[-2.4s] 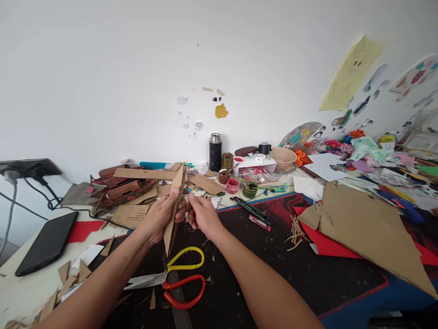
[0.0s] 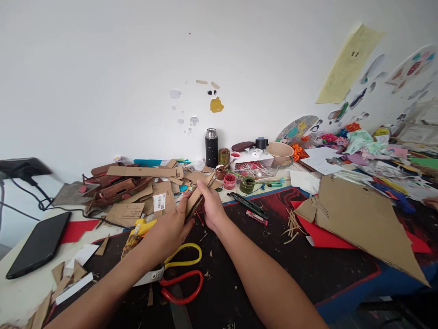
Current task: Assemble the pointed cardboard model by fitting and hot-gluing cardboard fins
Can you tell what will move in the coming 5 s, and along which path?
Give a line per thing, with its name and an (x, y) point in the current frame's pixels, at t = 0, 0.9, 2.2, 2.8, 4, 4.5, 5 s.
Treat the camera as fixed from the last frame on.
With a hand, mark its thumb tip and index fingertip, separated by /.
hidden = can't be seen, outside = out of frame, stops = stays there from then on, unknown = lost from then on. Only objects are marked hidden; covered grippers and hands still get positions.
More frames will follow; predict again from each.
pointed folded cardboard model: (196, 197) (190, 203) (187, 214) (182, 217) (153, 217) stops
left hand: (193, 218)/(188, 196) (199, 220)/(190, 212) (185, 198)/(185, 184) (187, 191)/(190, 188) (153, 178)/(148, 213) (146, 178)/(145, 212) (149, 179)/(147, 214)
right hand: (198, 178)/(191, 187) (194, 183)/(189, 191) (169, 205)/(176, 210) (163, 217)/(170, 211) (143, 247)/(161, 240) (145, 244)/(159, 237) (145, 244)/(160, 238)

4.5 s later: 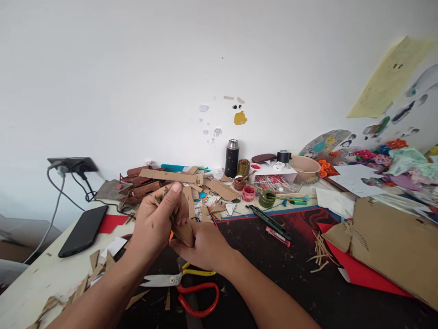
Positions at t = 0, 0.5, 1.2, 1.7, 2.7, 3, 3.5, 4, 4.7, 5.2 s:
pointed folded cardboard model: (179, 222) (179, 223) (176, 219) (175, 218) (188, 201) (193, 198) (185, 205) (194, 197) (184, 214) (204, 240)
left hand: (181, 184)/(175, 215) (182, 185)/(177, 217) (176, 178)/(168, 208) (169, 170)/(167, 205) (165, 180)/(188, 172) (206, 198)/(200, 194) (197, 199)/(192, 200) (211, 202)/(205, 199) (201, 198)/(190, 213) (221, 222)/(215, 238)
right hand: (168, 245)/(180, 240) (169, 246)/(180, 242) (173, 240)/(181, 235) (175, 240)/(181, 233) (183, 227)/(188, 226) (185, 224)/(190, 220) (169, 242)/(183, 237) (185, 228)/(192, 218) (202, 199)/(197, 208) (220, 188)/(206, 204)

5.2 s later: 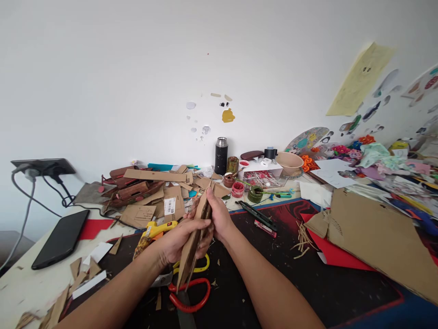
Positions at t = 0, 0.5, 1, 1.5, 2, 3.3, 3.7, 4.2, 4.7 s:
pointed folded cardboard model: (194, 238) (205, 215) (214, 209) (215, 205) (215, 201) (220, 201) stops
left hand: (210, 219)/(205, 235) (211, 207)/(210, 224) (204, 204)/(213, 220) (212, 233)/(205, 208) (217, 226)/(211, 211) (212, 232)/(212, 229) (212, 233)/(206, 238) (207, 229)/(195, 242) (206, 231)/(191, 243)
right hand: (209, 185)/(195, 202) (228, 177)/(211, 191) (223, 179)/(218, 191) (219, 181)/(215, 193) (215, 182)/(211, 193) (216, 184)/(215, 195) (219, 184)/(218, 196) stops

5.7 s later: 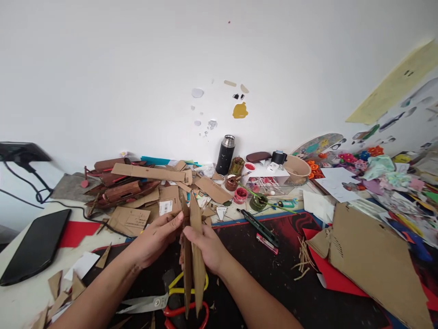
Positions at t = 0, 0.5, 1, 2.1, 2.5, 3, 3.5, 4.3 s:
pointed folded cardboard model: (194, 252) (182, 235) (188, 217) (188, 213) (188, 214) (188, 214) (188, 214) (185, 216)
left hand: (188, 217)/(186, 231) (181, 213)/(179, 221) (177, 201)/(172, 203) (185, 209)/(180, 214) (183, 209)/(180, 215) (183, 210)/(180, 216) (183, 210)/(179, 216) (180, 209)/(176, 216)
right hand: (185, 227)/(179, 241) (177, 244)/(174, 242) (180, 232)/(184, 224) (181, 233)/(190, 227) (181, 234)/(189, 228) (181, 235)/(189, 228) (181, 235)/(189, 229) (178, 238)/(186, 231)

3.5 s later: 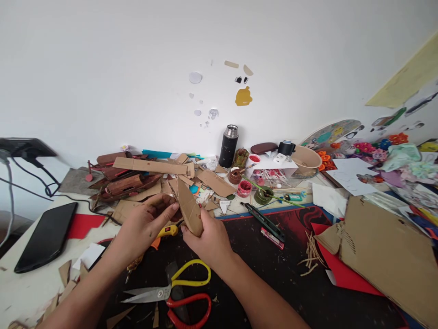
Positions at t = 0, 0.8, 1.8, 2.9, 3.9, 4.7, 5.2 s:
pointed folded cardboard model: (189, 208) (186, 210) (185, 233) (168, 218) (171, 216) (164, 224) (177, 219)
left hand: (181, 204)/(179, 210) (180, 203)/(176, 210) (186, 214)/(184, 216) (170, 197)/(173, 205) (182, 198)/(179, 215) (168, 189)/(165, 207) (183, 198)/(185, 198)
right hand: (182, 229)/(191, 222) (180, 231)/(188, 225) (190, 224)/(169, 238) (173, 233)/(170, 240) (167, 242)/(174, 243) (162, 249)/(168, 250) (165, 243)/(169, 242)

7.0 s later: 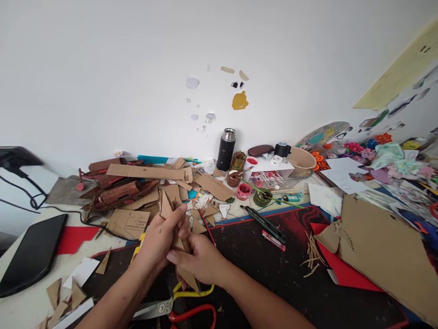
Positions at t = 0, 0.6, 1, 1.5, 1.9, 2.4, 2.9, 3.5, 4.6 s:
pointed folded cardboard model: (178, 239) (179, 230) (178, 231) (178, 237) (180, 240) (177, 243) (178, 233) (177, 236) (186, 226)
left hand: (190, 204)/(178, 222) (192, 206)/(186, 218) (192, 205)/(181, 221) (192, 205)/(181, 223) (194, 205)/(182, 224) (180, 198)/(175, 223) (185, 202)/(184, 210) (179, 206)/(177, 206) (189, 210)/(188, 210)
right hand: (163, 258)/(173, 258) (167, 251)/(175, 251) (168, 253)/(176, 257) (167, 257)/(174, 261) (166, 258)/(175, 266) (163, 263)/(172, 264) (164, 256)/(175, 251) (179, 237)/(174, 232) (190, 225)/(194, 233)

